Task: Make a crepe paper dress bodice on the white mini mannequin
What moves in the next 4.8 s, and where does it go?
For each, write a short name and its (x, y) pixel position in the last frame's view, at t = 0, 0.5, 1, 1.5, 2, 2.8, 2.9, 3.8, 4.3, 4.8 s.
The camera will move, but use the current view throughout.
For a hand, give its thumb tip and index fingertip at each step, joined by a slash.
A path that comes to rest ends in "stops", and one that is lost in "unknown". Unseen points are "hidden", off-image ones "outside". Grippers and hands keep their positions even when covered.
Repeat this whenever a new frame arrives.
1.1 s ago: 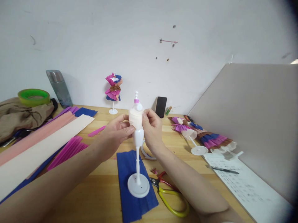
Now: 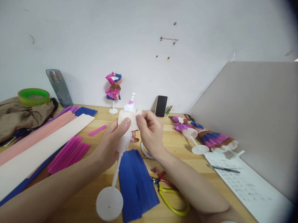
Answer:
white mini mannequin on a stand: (123, 142) (124, 142) (120, 137) (122, 137) (125, 137) (123, 137) (122, 137) (124, 142) (124, 127) (122, 127)
cream crepe paper strip: (129, 120) (127, 120) (127, 120) (130, 120) (129, 121) (127, 121) (127, 121) (131, 123) (130, 113) (126, 113)
left hand: (134, 117)/(139, 121) (137, 121)/(134, 131) (132, 121)/(137, 128) (129, 120)/(135, 134) (140, 128)/(133, 123) (137, 129)/(132, 130) (137, 128)/(131, 131) (137, 133)/(138, 134) (131, 115)/(134, 115) (123, 113)/(133, 117)
right hand: (137, 114)/(138, 125) (135, 114)/(137, 124) (133, 117)/(128, 118) (135, 118)/(131, 113) (135, 118)/(134, 112) (136, 116)/(131, 116) (135, 116)/(130, 115) (132, 128)/(117, 123) (132, 119)/(126, 117) (127, 123)/(124, 115)

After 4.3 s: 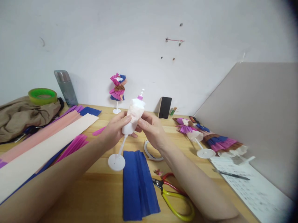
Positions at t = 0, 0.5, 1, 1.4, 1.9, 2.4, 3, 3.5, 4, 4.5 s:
white mini mannequin on a stand: (129, 128) (126, 128) (121, 121) (120, 121) (124, 127) (119, 125) (119, 124) (122, 125) (120, 125) (119, 125)
cream crepe paper strip: (135, 114) (131, 113) (123, 107) (122, 108) (131, 115) (131, 118) (153, 107) (154, 114) (131, 121) (131, 135)
left hand: (136, 116)/(138, 116) (128, 114)/(138, 118) (118, 108)/(127, 110) (109, 107)/(126, 107) (123, 112)/(133, 112) (115, 110)/(126, 111) (120, 111)/(126, 114) (119, 109)/(130, 116) unknown
right hand: (137, 120)/(131, 118) (131, 124)/(128, 116) (128, 123)/(127, 113) (128, 123)/(127, 115) (137, 116)/(141, 118) (140, 116)/(140, 113) (165, 105)/(166, 102) (158, 110)/(158, 108) (130, 140)/(131, 147) (134, 129)/(133, 129)

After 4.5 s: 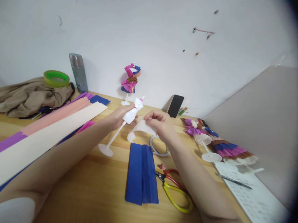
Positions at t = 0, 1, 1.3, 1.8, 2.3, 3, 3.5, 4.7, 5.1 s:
white mini mannequin on a stand: (129, 116) (132, 118) (135, 119) (139, 115) (139, 116) (138, 115) (138, 116) (137, 122) (133, 121)
cream crepe paper strip: (142, 128) (146, 121) (146, 129) (151, 127) (151, 123) (150, 123) (151, 122) (153, 124) (150, 117)
left hand: (136, 104)/(140, 111) (140, 111)/(139, 116) (145, 112)/(144, 114) (147, 119)/(147, 110) (147, 121)/(145, 111) (146, 121)/(144, 109) (149, 119)/(143, 108) (148, 117)/(147, 117) (146, 112)/(144, 114)
right hand: (146, 122)/(145, 121) (148, 114)/(150, 119) (147, 114)/(150, 121) (148, 113)/(154, 119) (147, 114)/(155, 120) (147, 114)/(154, 120) (148, 113)/(155, 120) (149, 112)/(158, 121) (147, 119)/(153, 119)

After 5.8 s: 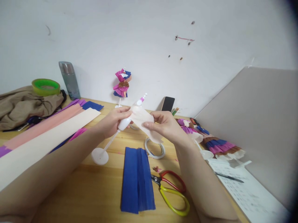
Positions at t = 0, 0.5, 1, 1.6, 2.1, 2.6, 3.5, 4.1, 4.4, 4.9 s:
white mini mannequin on a stand: (124, 123) (126, 123) (127, 126) (126, 126) (126, 127) (124, 126) (128, 128) (130, 128) (131, 130) (130, 131)
cream crepe paper strip: (144, 121) (145, 119) (146, 120) (145, 120) (146, 121) (145, 123) (148, 133) stops
left hand: (136, 112)/(136, 115) (134, 109)/(137, 117) (138, 113)/(141, 120) (135, 115)/(140, 121) (134, 117)/(140, 122) (134, 115)/(134, 121) (136, 112)/(136, 113) (133, 108)/(139, 115) (141, 117)/(136, 113) (141, 117)/(134, 111)
right hand: (141, 124)/(148, 126) (145, 122)/(151, 125) (146, 120)/(152, 125) (145, 120)/(152, 125) (146, 122)/(152, 126) (147, 123)/(154, 129) (142, 122)/(147, 127) (141, 121)/(147, 127) (140, 122)/(146, 128) (141, 121)/(150, 129)

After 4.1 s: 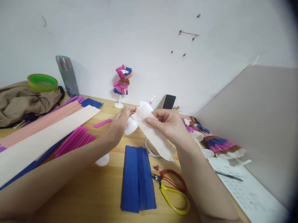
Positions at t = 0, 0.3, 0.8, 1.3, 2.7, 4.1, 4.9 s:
white mini mannequin on a stand: (131, 126) (132, 128) (132, 129) (131, 129) (130, 124) (133, 121) (124, 113)
cream crepe paper strip: (152, 131) (151, 132) (150, 131) (149, 128) (147, 129) (149, 127) (144, 117)
left hand: (134, 106)/(140, 113) (143, 115)/(138, 110) (143, 115)/(136, 108) (141, 114)/(136, 109) (141, 116)/(135, 111) (135, 125)/(141, 122) (130, 114)/(133, 108)
right hand: (143, 119)/(150, 125) (142, 120)/(148, 127) (143, 119)/(153, 128) (144, 117)/(153, 126) (143, 115)/(145, 112) (148, 109)/(155, 119) (142, 123)/(143, 122)

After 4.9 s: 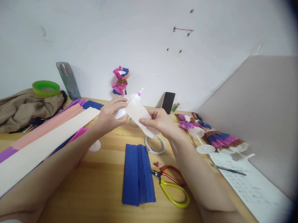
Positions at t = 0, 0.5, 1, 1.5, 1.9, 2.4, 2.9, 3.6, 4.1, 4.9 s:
white mini mannequin on a stand: (121, 113) (122, 113) (122, 116) (124, 119) (122, 118) (117, 110) (121, 115) (125, 116) (126, 115) (130, 117)
cream crepe paper strip: (140, 116) (141, 115) (141, 111) (142, 110) (143, 110) (141, 109) (142, 108) (141, 107) (144, 104) (146, 104)
left hand: (126, 114)/(129, 108) (128, 113)/(129, 107) (126, 107)/(128, 107) (126, 108)/(132, 106) (125, 107)/(126, 106) (123, 109)/(122, 103) (123, 106)/(126, 106) (125, 103)/(132, 103) (127, 108)/(129, 104) (129, 109)/(132, 108)
right hand: (138, 122)/(140, 121) (142, 121)/(145, 122) (146, 118)/(147, 119) (149, 116)/(152, 116) (150, 117)/(154, 119) (149, 117)/(151, 119) (149, 113)/(152, 116) (151, 110)/(152, 113) (159, 97)/(159, 100) (173, 93)/(165, 107)

